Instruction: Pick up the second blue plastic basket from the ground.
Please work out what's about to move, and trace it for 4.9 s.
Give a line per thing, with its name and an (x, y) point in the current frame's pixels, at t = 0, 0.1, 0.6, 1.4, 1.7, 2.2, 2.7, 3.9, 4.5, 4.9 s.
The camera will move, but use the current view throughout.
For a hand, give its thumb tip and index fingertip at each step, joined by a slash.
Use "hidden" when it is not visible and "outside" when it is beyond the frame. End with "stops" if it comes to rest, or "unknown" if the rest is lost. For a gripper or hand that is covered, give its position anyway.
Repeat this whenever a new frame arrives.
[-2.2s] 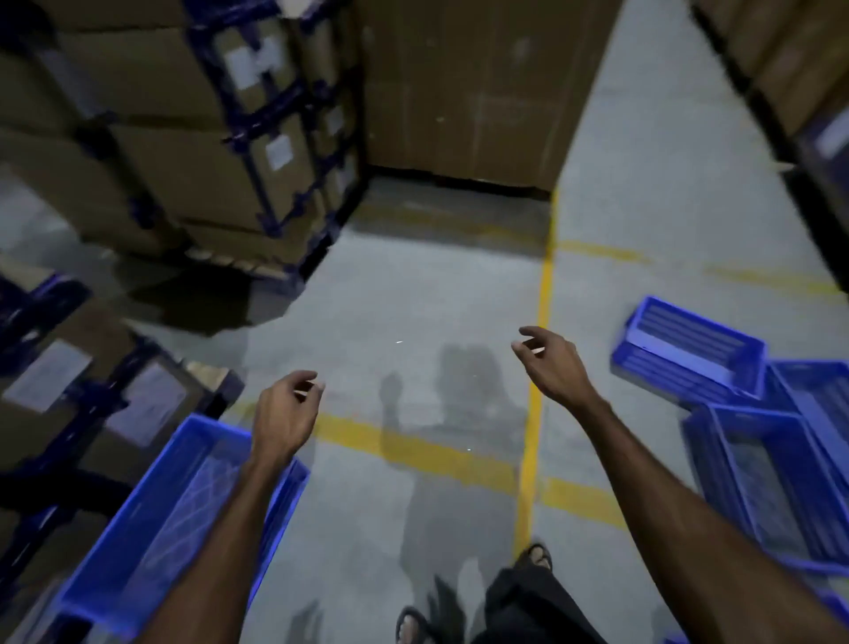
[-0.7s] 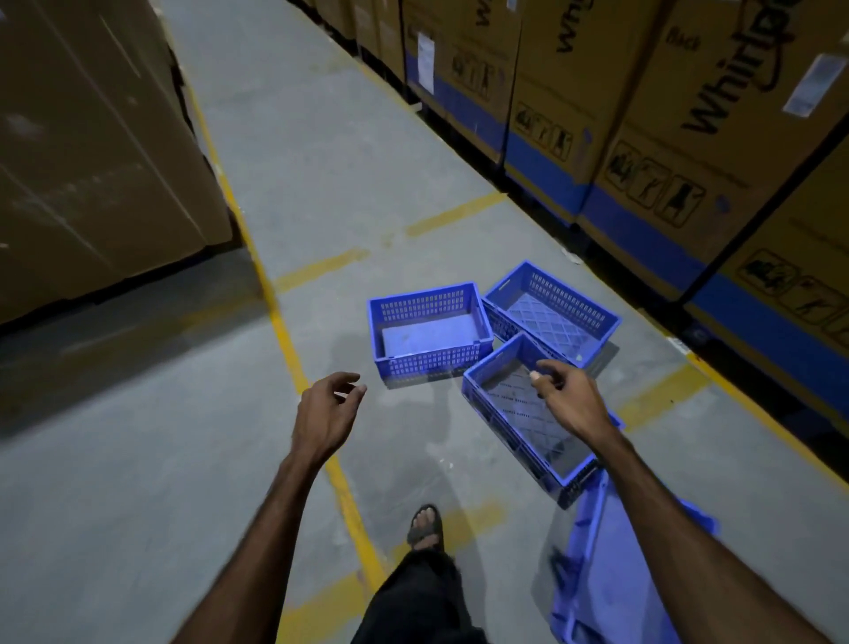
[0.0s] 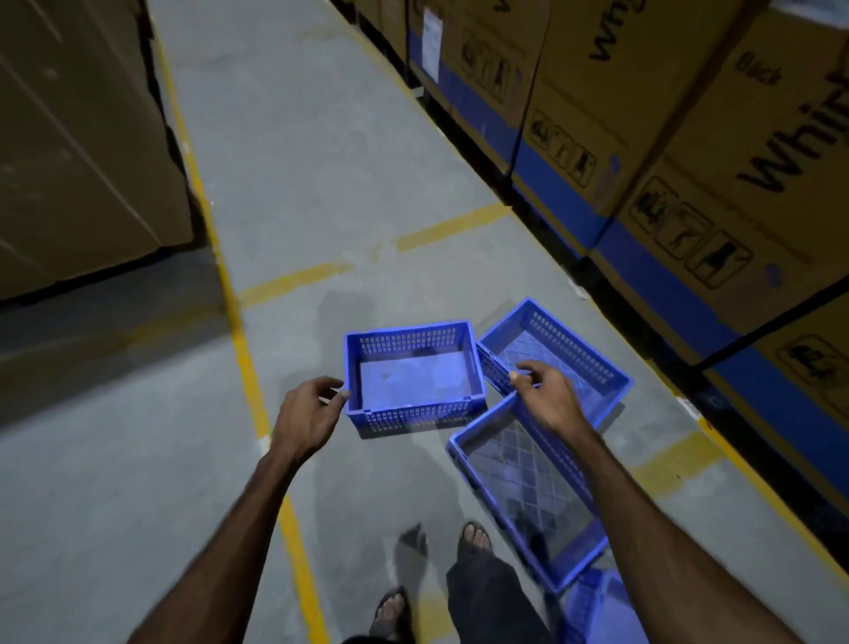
blue plastic basket with solid bottom: (414, 377) (414, 377) (414, 377) (415, 377) (415, 377) (405, 377) (380, 343) (172, 375) outside outside
left hand: (345, 390)/(342, 386) (351, 372)/(347, 370) (358, 349)/(354, 350) (351, 376)/(346, 370) (352, 381)/(347, 373) (338, 381)/(337, 379) (289, 362)/(290, 359) outside outside unknown
right hand: (514, 376)/(517, 370) (509, 353)/(511, 349) (485, 332)/(489, 330) (474, 360)/(478, 360) (475, 366)/(482, 373) (466, 358)/(470, 365) (462, 312)/(465, 319) (331, 236)/(346, 254) (30, 381)/(65, 392) outside

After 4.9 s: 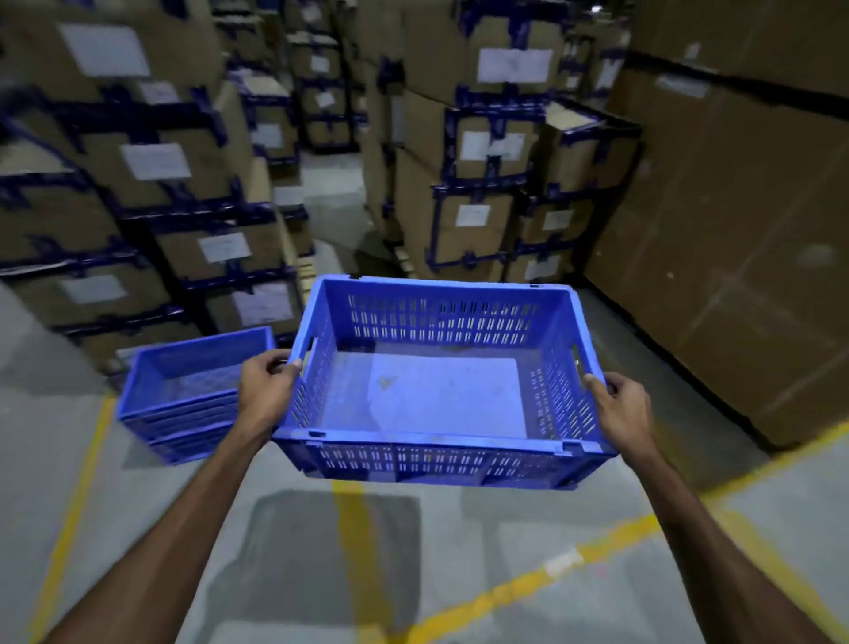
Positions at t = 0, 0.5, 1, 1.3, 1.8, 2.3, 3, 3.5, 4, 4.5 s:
blue plastic basket with solid bottom: (444, 382) (329, 380) (209, 399) (146, 388) (129, 352) (138, 317) (141, 321) (160, 333) (167, 343) (165, 358)
left hand: (299, 365)/(303, 364) (158, 436)/(160, 435) (17, 489)/(20, 483) outside outside outside/(2, 340) (40, 340)/(47, 341) (78, 344)/(80, 344) (88, 349)/(89, 344) (129, 367)/(123, 373)
right hand: (589, 379)/(597, 397) (447, 327)/(448, 337) (331, 329)/(341, 343) (278, 330)/(283, 338) (253, 314)/(260, 326) (246, 291)/(255, 304) (227, 305)/(236, 317) (230, 321)/(239, 332) (240, 329)/(248, 336) (198, 357)/(208, 357)

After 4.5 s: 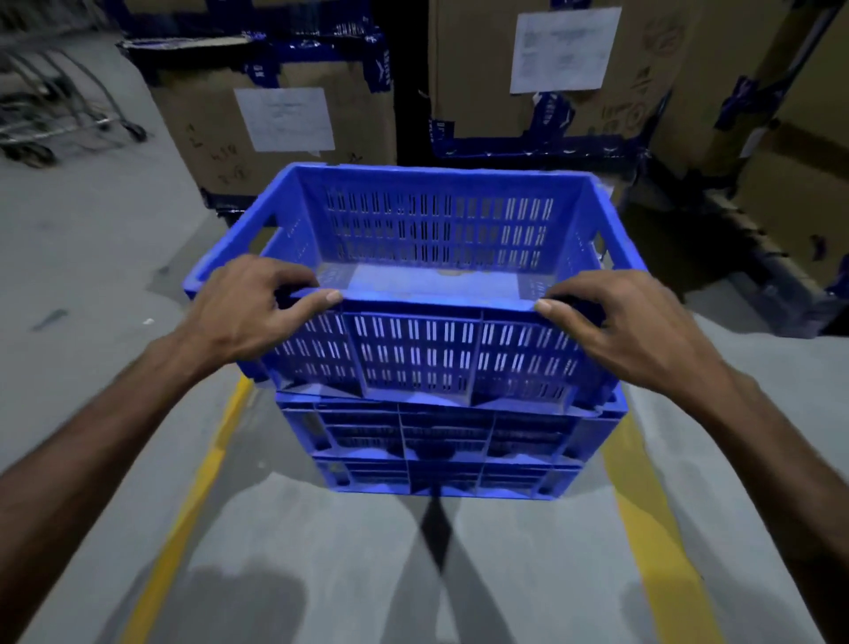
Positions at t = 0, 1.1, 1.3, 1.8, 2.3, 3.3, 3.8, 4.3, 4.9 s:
blue plastic basket with solid bottom: (431, 283) (440, 303) (446, 303) (453, 305) (456, 304) (453, 304) (451, 302) (453, 302) (460, 304)
left hand: (335, 287)/(311, 302) (333, 292)/(314, 299) (346, 294)/(325, 303) (359, 294)/(333, 310) (358, 295)/(332, 306) (360, 293)/(331, 310) (359, 293)/(334, 311) (362, 298)/(340, 304) (363, 299)/(341, 308)
right hand: (542, 298)/(543, 307) (560, 312)/(563, 292) (573, 309)/(576, 295) (591, 311)/(593, 293) (590, 312)/(590, 291) (595, 310)/(593, 289) (595, 308)/(593, 286) (596, 312)/(594, 285) (601, 312)/(602, 286)

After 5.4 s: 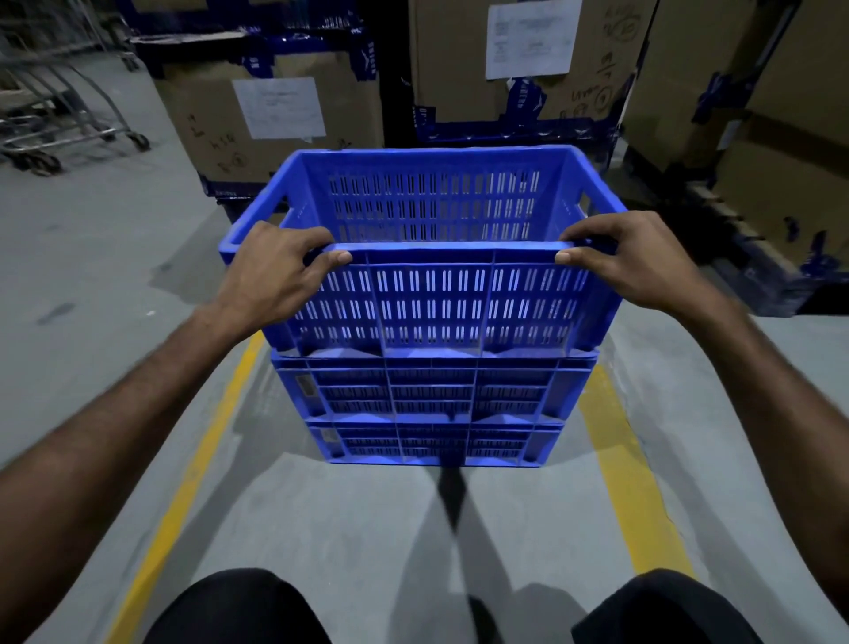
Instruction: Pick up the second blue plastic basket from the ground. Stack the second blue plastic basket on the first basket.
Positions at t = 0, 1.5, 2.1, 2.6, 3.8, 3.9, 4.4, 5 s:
blue plastic basket with solid bottom: (432, 251) (432, 197) (435, 198) (433, 191) (417, 182) (417, 182) (417, 182) hidden
left hand: (347, 245)/(324, 262) (323, 214)/(278, 182) (325, 218)/(277, 173) (325, 213)/(279, 173) outside unknown
right hand: (561, 256)/(561, 238) (543, 209)/(587, 174) (549, 209)/(587, 176) (548, 203)/(586, 176) unknown

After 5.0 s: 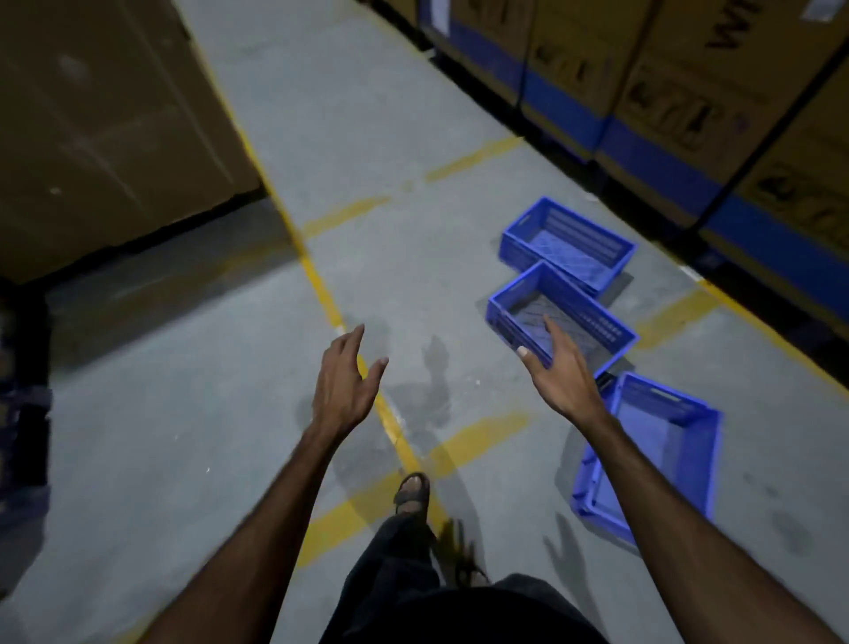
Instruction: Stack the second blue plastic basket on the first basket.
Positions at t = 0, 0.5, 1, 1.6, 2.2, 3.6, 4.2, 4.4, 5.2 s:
blue plastic basket with lattice bottom: (566, 248) (566, 248) (566, 248) (566, 248) (566, 248) (561, 252) (573, 224) (585, 198) (612, 73)
left hand: (382, 357)/(357, 328) (430, 259)/(420, 232) (467, 213)/(459, 191) (515, 162)/(500, 151) (535, 161)/(527, 152) (508, 233)/(506, 230) (519, 209)/(513, 209) (525, 181)/(519, 182) (511, 57)/(514, 53)
right hand: (522, 349)/(547, 320) (557, 287)/(592, 273) (589, 230)/(622, 219) (648, 176)/(671, 170) (641, 185)/(660, 183) (602, 278)/(606, 284) (628, 246)/(628, 254) (649, 223)/(648, 230) (726, 81)/(721, 97)

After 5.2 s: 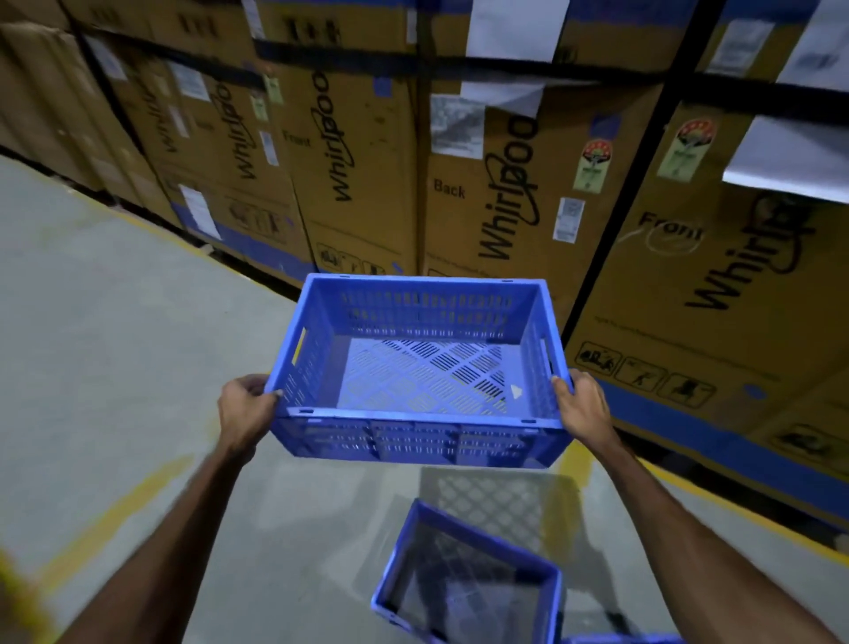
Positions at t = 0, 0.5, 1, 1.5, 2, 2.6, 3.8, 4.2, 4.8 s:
blue plastic basket with lattice bottom: (422, 370) (398, 397) (320, 521) outside hidden hidden hidden hidden hidden
left hand: (279, 399)/(282, 390) (240, 444)/(244, 430) outside unknown
right hand: (556, 378)/(558, 392) (538, 383)/(546, 401) (458, 418)/(467, 428) outside outside unknown

